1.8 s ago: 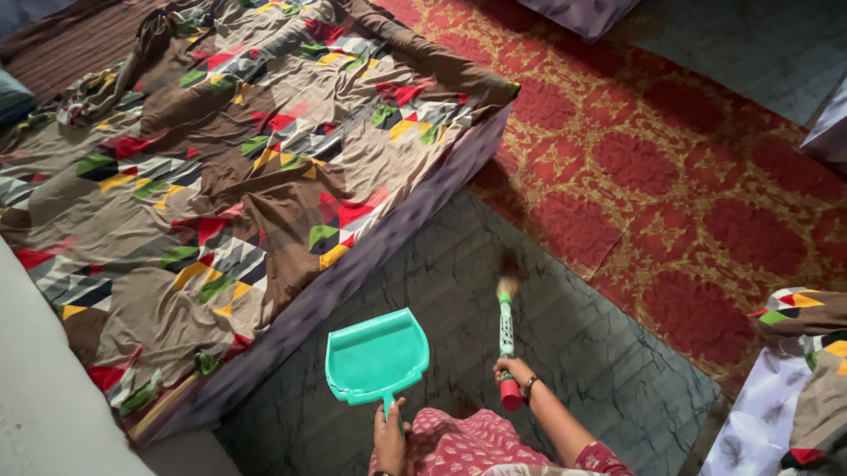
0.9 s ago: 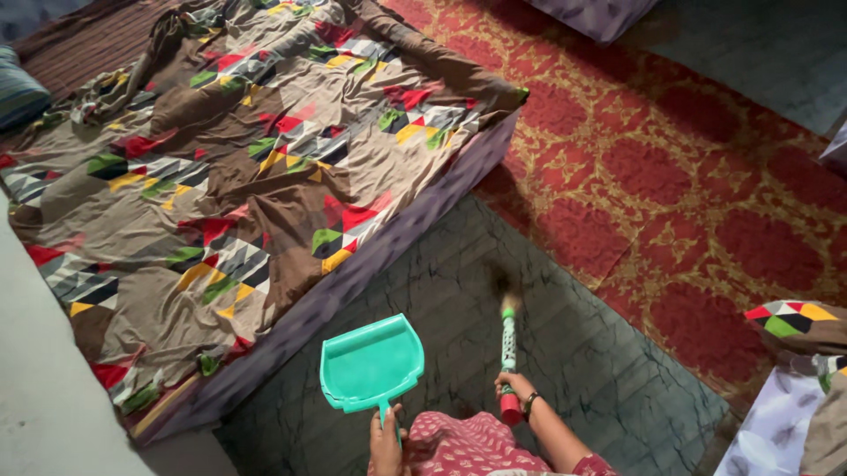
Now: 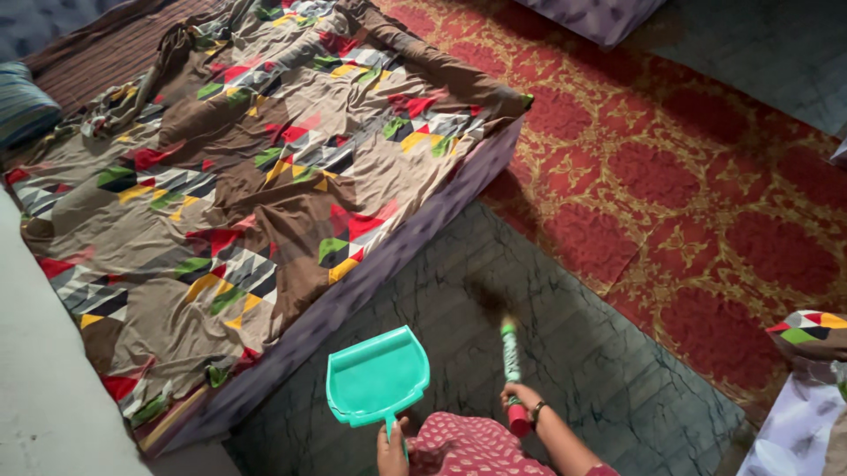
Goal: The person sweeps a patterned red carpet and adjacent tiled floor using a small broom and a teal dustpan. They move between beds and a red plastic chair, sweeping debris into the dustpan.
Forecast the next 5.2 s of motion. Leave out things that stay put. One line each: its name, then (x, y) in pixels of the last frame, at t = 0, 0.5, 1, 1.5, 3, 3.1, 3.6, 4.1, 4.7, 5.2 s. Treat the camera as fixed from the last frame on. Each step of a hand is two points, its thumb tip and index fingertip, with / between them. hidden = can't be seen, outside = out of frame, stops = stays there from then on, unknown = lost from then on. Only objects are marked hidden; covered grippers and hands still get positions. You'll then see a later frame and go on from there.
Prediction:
teal plastic dustpan: (379, 379) (369, 355) (321, 359) (325, 379) (388, 352) (396, 355) (397, 363) (410, 358) (413, 356) (451, 361)
small grass broom with green, white and red handle: (510, 346) (425, 374) (473, 350) (370, 420) (533, 429) (572, 452) (553, 466) (590, 410) (561, 435) (640, 460)
left hand: (392, 409)/(400, 406) (376, 390)/(385, 389) (321, 400)/(328, 397) (316, 429)/(325, 423) (368, 400)/(376, 392) (376, 403)/(384, 395) (383, 412)/(390, 406) (391, 409)/(399, 403) (397, 406)/(404, 399) (429, 409)/(437, 403)
right hand: (494, 385)/(496, 389) (427, 408)/(430, 413) (443, 376)/(443, 382) (361, 451)/(363, 452) (495, 467)/(492, 469) outside (509, 454)/(513, 460) (531, 464)/(573, 462) (517, 455)/(539, 454) outside

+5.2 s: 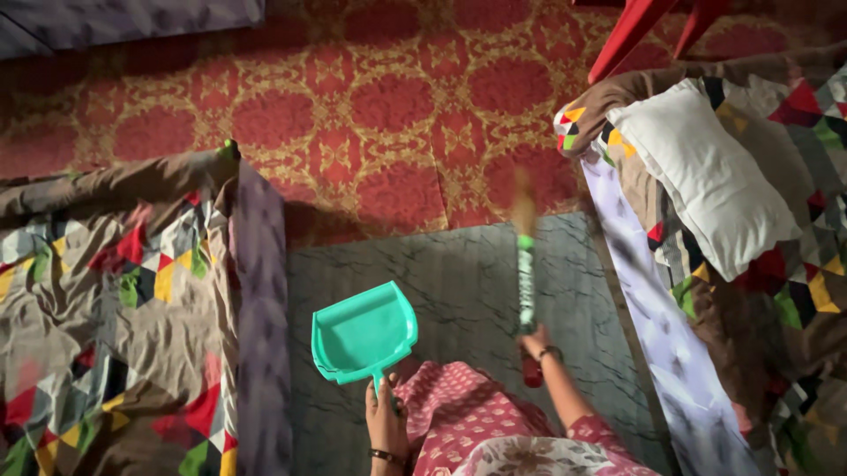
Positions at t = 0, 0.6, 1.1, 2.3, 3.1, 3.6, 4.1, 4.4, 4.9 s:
teal plastic dustpan: (365, 336) (344, 313) (347, 293) (313, 264) (339, 245) (341, 254) (355, 239) (344, 241) (322, 242)
small grass broom with green, white and red handle: (525, 274) (455, 298) (499, 263) (497, 248) (446, 197) (521, 219) (435, 184) (505, 170) (422, 207)
left hand: (381, 384)/(382, 374) (356, 359)/(357, 351) (357, 338)/(357, 332) (324, 306)/(327, 301) (356, 283)/(355, 280) (367, 283)/(367, 283) (384, 269)/(378, 268) (374, 270)/(372, 268) (349, 270)/(350, 268)
right hand: (512, 334)/(532, 315) (449, 337)/(452, 343) (481, 314)/(480, 320) (464, 282)/(474, 283) (461, 260)/(471, 239) (483, 235)/(488, 239) (474, 238)/(472, 217) (488, 215)/(492, 213) (442, 245)/(444, 236)

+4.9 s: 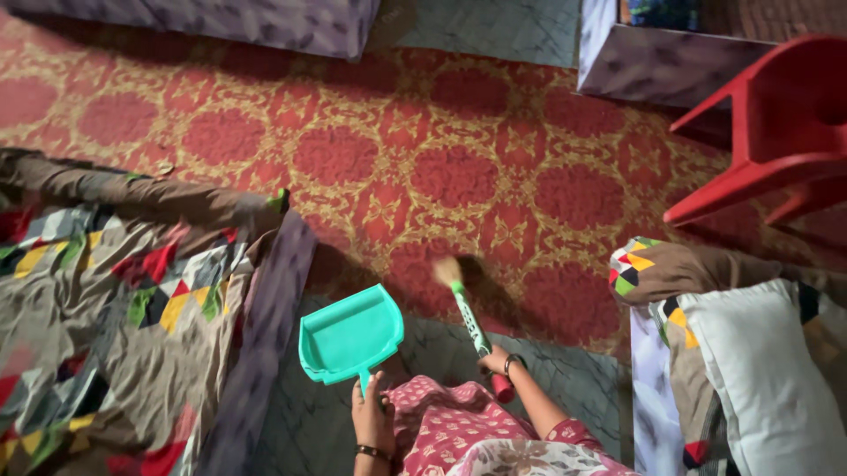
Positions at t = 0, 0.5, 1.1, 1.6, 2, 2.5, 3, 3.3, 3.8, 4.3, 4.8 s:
teal plastic dustpan: (352, 337) (339, 336) (344, 314) (359, 314) (368, 297) (382, 272) (413, 201) (427, 180) (433, 165) (438, 163) (410, 152)
small grass broom with green, white and red handle: (466, 313) (541, 319) (425, 296) (548, 327) (457, 298) (536, 269) (479, 220) (503, 173) (590, 168) (500, 141) (571, 153)
left hand: (371, 378)/(372, 373) (354, 379)/(355, 374) (355, 358)/(356, 351) (367, 359)/(367, 353) (374, 344)/(375, 336) (384, 316)/(387, 310) (422, 240)/(421, 237) (437, 215)/(437, 213) (448, 193)/(448, 193) (452, 192)/(453, 192) (423, 180)/(425, 180)
right hand: (475, 364)/(480, 352) (503, 357)/(507, 360) (436, 357)/(439, 341) (510, 350)/(508, 356) (459, 353)/(464, 359) (505, 299)/(502, 310) (479, 257)/(487, 267) (514, 224)/(517, 224) (557, 182)/(558, 190) (517, 181)/(515, 179) (535, 169)/(536, 176)

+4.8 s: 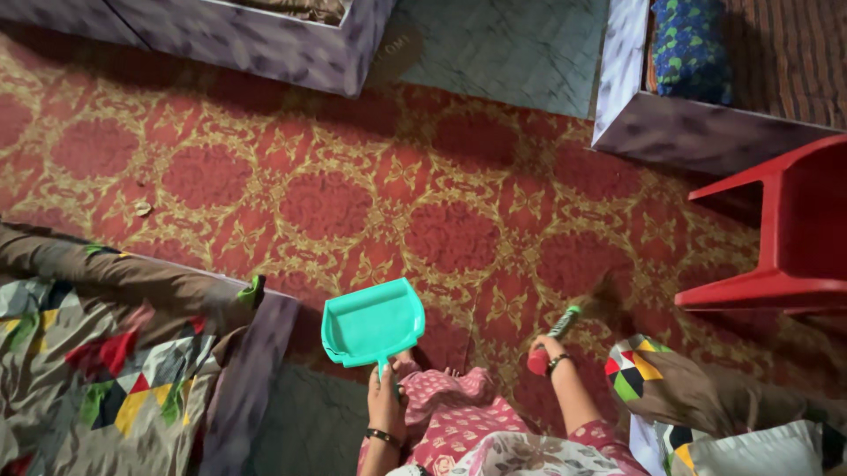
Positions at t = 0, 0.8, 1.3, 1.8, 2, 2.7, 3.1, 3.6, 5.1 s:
teal plastic dustpan: (373, 327) (361, 307) (332, 314) (329, 310) (328, 315) (345, 284) (358, 271) (383, 243) (441, 174)
small grass broom with green, white and red handle: (566, 320) (501, 271) (487, 296) (445, 257) (512, 265) (398, 269) (531, 247) (473, 242) (519, 158)
left hand: (385, 368)/(389, 361) (371, 350)/(376, 343) (343, 355)/(347, 348) (342, 351)/(346, 344) (342, 355)/(347, 348) (355, 324)/(358, 318) (368, 310)/(372, 303) (394, 280)/(396, 276) (452, 207)/(453, 206)
right hand: (524, 334)/(524, 342) (488, 327)/(499, 312) (460, 330)/(469, 324) (452, 325)/(468, 287) (484, 307)/(497, 297) (423, 317)/(433, 312) (500, 279)/(503, 286) (476, 290)/(482, 290) (539, 206)/(539, 191)

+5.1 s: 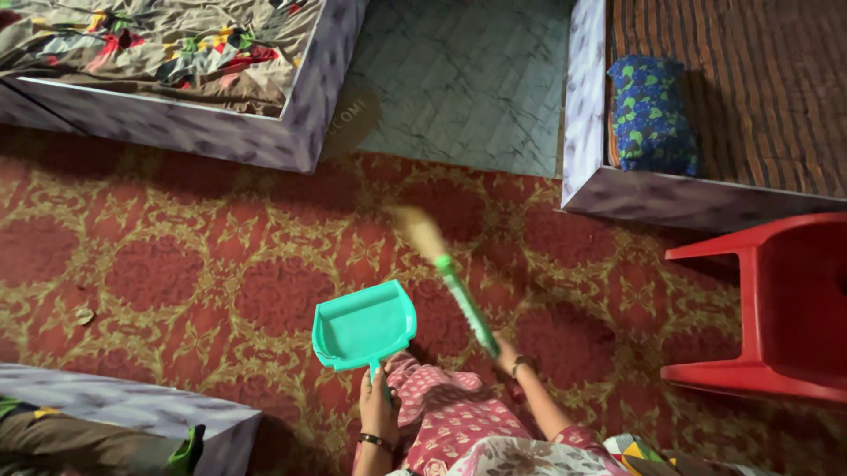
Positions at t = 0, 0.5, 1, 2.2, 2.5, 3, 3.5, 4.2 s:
teal plastic dustpan: (365, 328) (359, 308) (368, 271) (371, 240) (366, 232) (386, 207) (398, 212) (415, 243)
small grass broom with green, white and red handle: (458, 291) (532, 308) (427, 278) (451, 228) (534, 198) (441, 211) (535, 132) (435, 182)
left hand: (377, 371)/(381, 364) (371, 347)/(373, 341) (377, 309)/(380, 303) (379, 274)/(380, 270) (381, 264)/(382, 261) (406, 234)/(410, 233) (425, 234)/(425, 234) (455, 252)/(450, 252)
right hand: (480, 349)/(481, 329) (501, 341)/(507, 345) (462, 337)/(464, 323) (474, 279)/(474, 256) (508, 229)/(514, 236) (490, 248)/(476, 223) (532, 168)/(534, 170) (497, 203)/(472, 179)

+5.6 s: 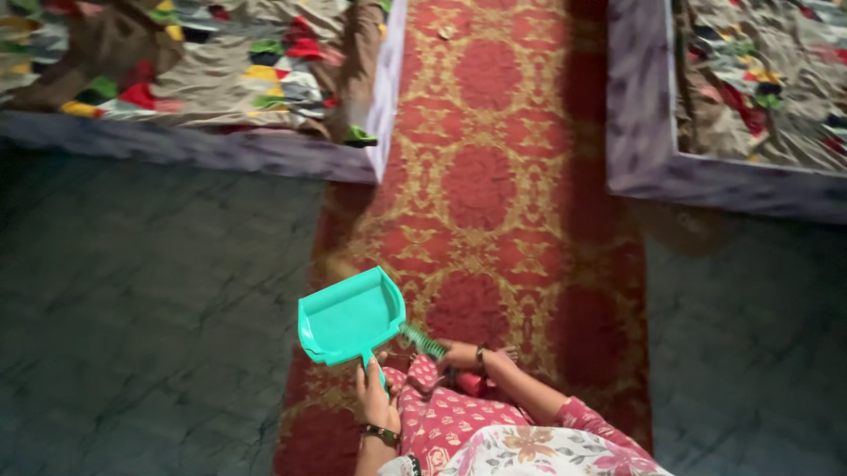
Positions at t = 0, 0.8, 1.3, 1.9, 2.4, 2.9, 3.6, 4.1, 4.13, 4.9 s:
teal plastic dustpan: (351, 319) (314, 341) (327, 339) (352, 318) (355, 318) (348, 305) (345, 318) (370, 276) (372, 273) (410, 218)
small grass broom with green, white and red handle: (413, 336) (428, 275) (393, 312) (431, 250) (442, 261) (446, 236) (496, 219) (453, 254) (454, 257) (605, 250)
left hand: (371, 362)/(377, 355) (335, 379)/(343, 371) (352, 379)/(355, 369) (378, 352)/(388, 345) (382, 351)/(388, 343) (376, 338)/(385, 330) (372, 352)/(373, 344) (390, 315)/(392, 309) (392, 312)/(395, 306) (420, 259)/(422, 255)
right hand: (432, 369)/(420, 346) (434, 326)/(434, 329) (418, 350)/(420, 351) (444, 298)/(447, 299) (455, 303)/(457, 305) (461, 287)/(462, 289) (487, 258)/(492, 262) (491, 301)/(491, 303) (494, 301)/(494, 303) (576, 296)/(586, 289)

